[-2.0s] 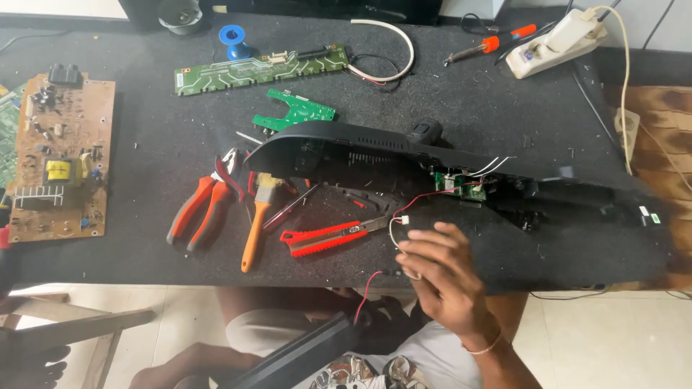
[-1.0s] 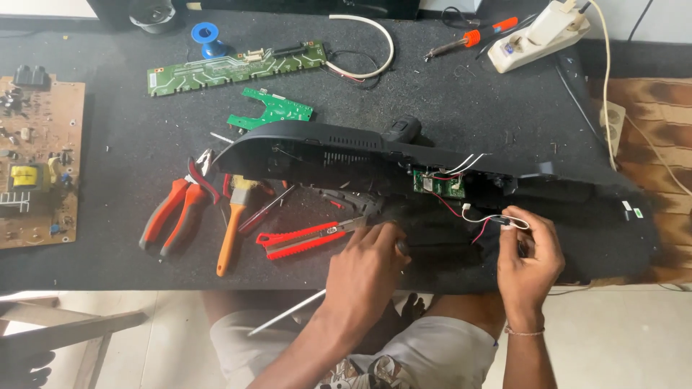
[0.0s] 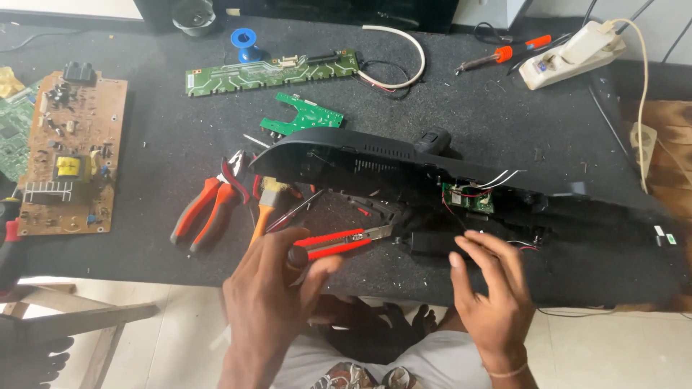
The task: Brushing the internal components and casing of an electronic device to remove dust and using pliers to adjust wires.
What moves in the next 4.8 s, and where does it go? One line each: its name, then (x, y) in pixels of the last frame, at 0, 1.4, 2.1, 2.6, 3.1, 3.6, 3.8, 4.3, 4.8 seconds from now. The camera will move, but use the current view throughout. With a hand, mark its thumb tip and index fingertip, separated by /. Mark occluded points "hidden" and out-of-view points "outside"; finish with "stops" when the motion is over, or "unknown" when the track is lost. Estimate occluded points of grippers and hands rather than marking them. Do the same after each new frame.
long black plastic device casing: (411, 171) (403, 174) (382, 172) (387, 174) (390, 168) (384, 171) (375, 173) stops
long screwdriver with brown handle: (296, 259) (270, 202) (243, 210) (239, 221) stops
left hand: (338, 260)/(305, 246) (325, 259)/(321, 253) (241, 230)/(242, 234) (349, 188)/(352, 175) (366, 158)/(371, 159) (370, 148)/(366, 154) (368, 146)/(362, 150) (286, 221)/(287, 214) (271, 244)/(267, 237)
right hand: (455, 253)/(458, 238) (423, 147)/(420, 146) (395, 158)/(395, 155) (412, 169)/(401, 153) (472, 189)/(473, 174) (391, 166)/(399, 139) (378, 157)/(378, 145) (385, 153)/(383, 148) (385, 151)/(383, 145)

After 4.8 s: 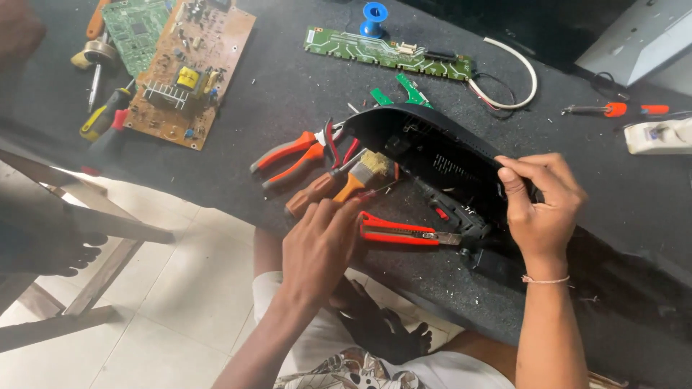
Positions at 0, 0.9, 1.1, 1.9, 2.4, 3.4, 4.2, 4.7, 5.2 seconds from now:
long black plastic device casing: (478, 178) (477, 175) (484, 175) (491, 167) (492, 164) (489, 164) (491, 164) (494, 169) (485, 172)
paintbrush with orange handle: (355, 184) (355, 184) (359, 178) (507, 203) (508, 194) (501, 199) (472, 202) (458, 177) (409, 185)
left hand: (356, 215)/(356, 207) (347, 204)/(338, 193) (341, 203)/(330, 194) (485, 213)/(473, 212) (484, 209)/(478, 207) (473, 217)/(466, 217) (455, 221)/(434, 217) (426, 198)/(422, 211) (398, 198)/(380, 217)
right hand: (504, 164)/(500, 159) (510, 162)/(503, 159) (509, 164)/(505, 160) (516, 170)/(514, 160) (514, 170)/(512, 163) stops

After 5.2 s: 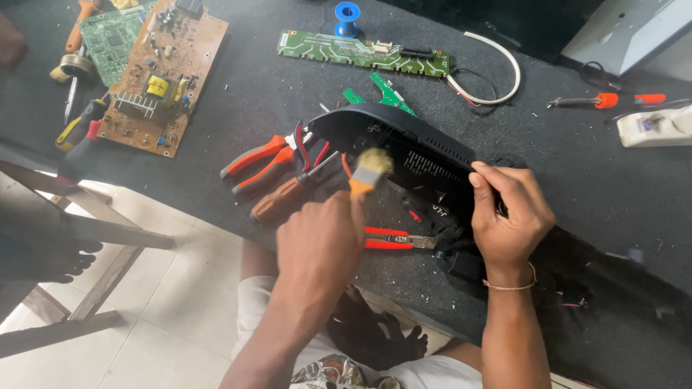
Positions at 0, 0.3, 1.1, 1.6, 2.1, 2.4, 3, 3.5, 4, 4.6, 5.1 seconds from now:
paintbrush with orange handle: (360, 188) (367, 195) (309, 188) (322, 171) (351, 195) (299, 150) (318, 106) (313, 110) (336, 124) (350, 113) (297, 212)
left hand: (360, 201)/(347, 221) (366, 216)/(353, 232) (323, 194)/(322, 173) (345, 196)/(341, 170) (364, 215)/(364, 197) (368, 163)/(366, 189) (375, 132)/(379, 135) (367, 140)/(371, 144) (365, 143)/(362, 134) (374, 144)/(363, 134) (336, 244)/(329, 231)

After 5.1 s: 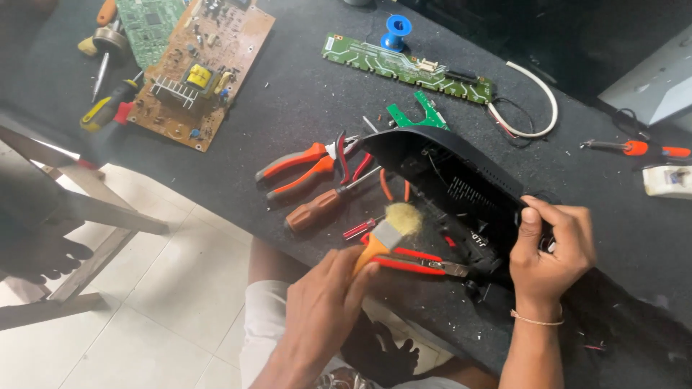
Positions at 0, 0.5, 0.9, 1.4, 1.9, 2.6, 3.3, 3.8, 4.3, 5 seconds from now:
paintbrush with orange handle: (376, 245) (376, 230) (379, 222) stops
small screwdriver with translucent red handle: (365, 227) (361, 222) (358, 218) (341, 198) (363, 177) (394, 186) (393, 179) (398, 170) (418, 165) (423, 175)
left hand: (376, 267)/(365, 250) (362, 219)/(366, 209) (341, 235)/(344, 214) (325, 213)/(322, 205) (342, 192)/(344, 185) (384, 209)/(379, 202) (382, 200)/(376, 197) (373, 205)/(382, 195) (410, 177)/(393, 206) (411, 186)/(384, 217)
right hand: (532, 208)/(527, 200) (530, 207)/(527, 199) (530, 207)/(525, 199) (531, 206)/(525, 199) (530, 207)/(526, 199) (529, 208)/(525, 198) (528, 207)/(525, 197) (513, 195)/(524, 177) (521, 189)/(524, 175) (518, 195)/(518, 183)

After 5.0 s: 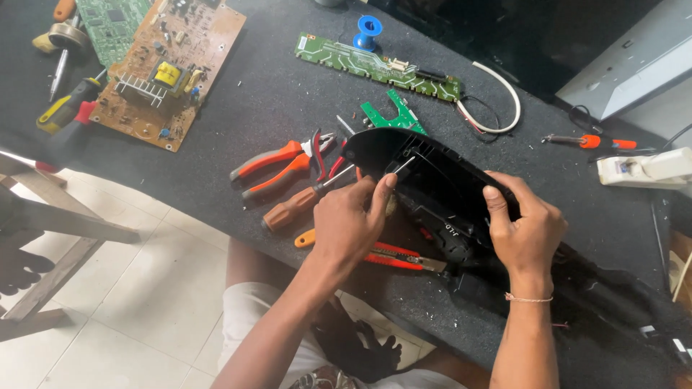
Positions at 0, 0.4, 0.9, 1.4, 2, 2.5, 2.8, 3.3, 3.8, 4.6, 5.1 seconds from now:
small screwdriver with translucent red handle: (398, 170) (379, 170) (390, 168) (398, 167) (411, 172) (404, 164) (406, 165) (417, 160) (372, 195) hidden hidden
orange and grey combination pliers: (285, 160) (285, 160) (285, 160) (285, 160) (285, 160) (285, 160) (285, 160) (285, 160) (285, 160) (291, 160) (248, 181)
left hand: (388, 182)/(363, 213) (356, 185)/(353, 196) (357, 181)/(362, 186) (407, 168)/(373, 178) (422, 180)/(387, 195) (402, 165)/(375, 182) (403, 163)/(379, 183) (411, 157)/(392, 180) (394, 229)/(393, 230) (299, 177)/(273, 148) (265, 200)/(245, 190)

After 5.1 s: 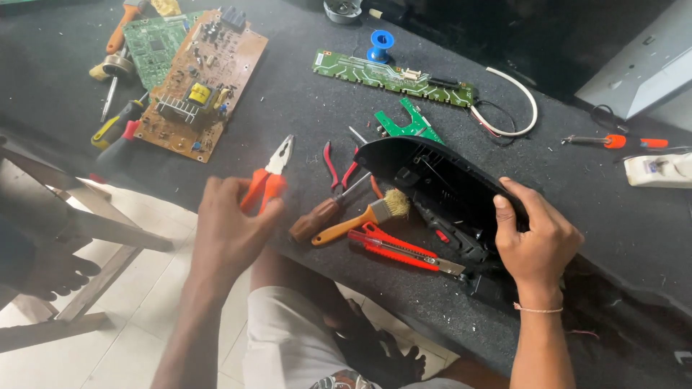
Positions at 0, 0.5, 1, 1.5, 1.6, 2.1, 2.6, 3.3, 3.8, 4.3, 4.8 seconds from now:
orange and grey combination pliers: (266, 185) (393, 223) (408, 223) (397, 210) (394, 210) (392, 208) (392, 216) (394, 207) (387, 202) (392, 202) (385, 214)
left hand: (282, 201)/(264, 193) (401, 235)/(429, 239) (416, 239)/(429, 257) (407, 215)/(408, 245) (405, 213)/(400, 244) (405, 212)/(403, 235) (401, 220)/(408, 247) (404, 213)/(409, 239) (401, 201)/(409, 227) (407, 203)/(410, 231) (404, 217)/(391, 253)

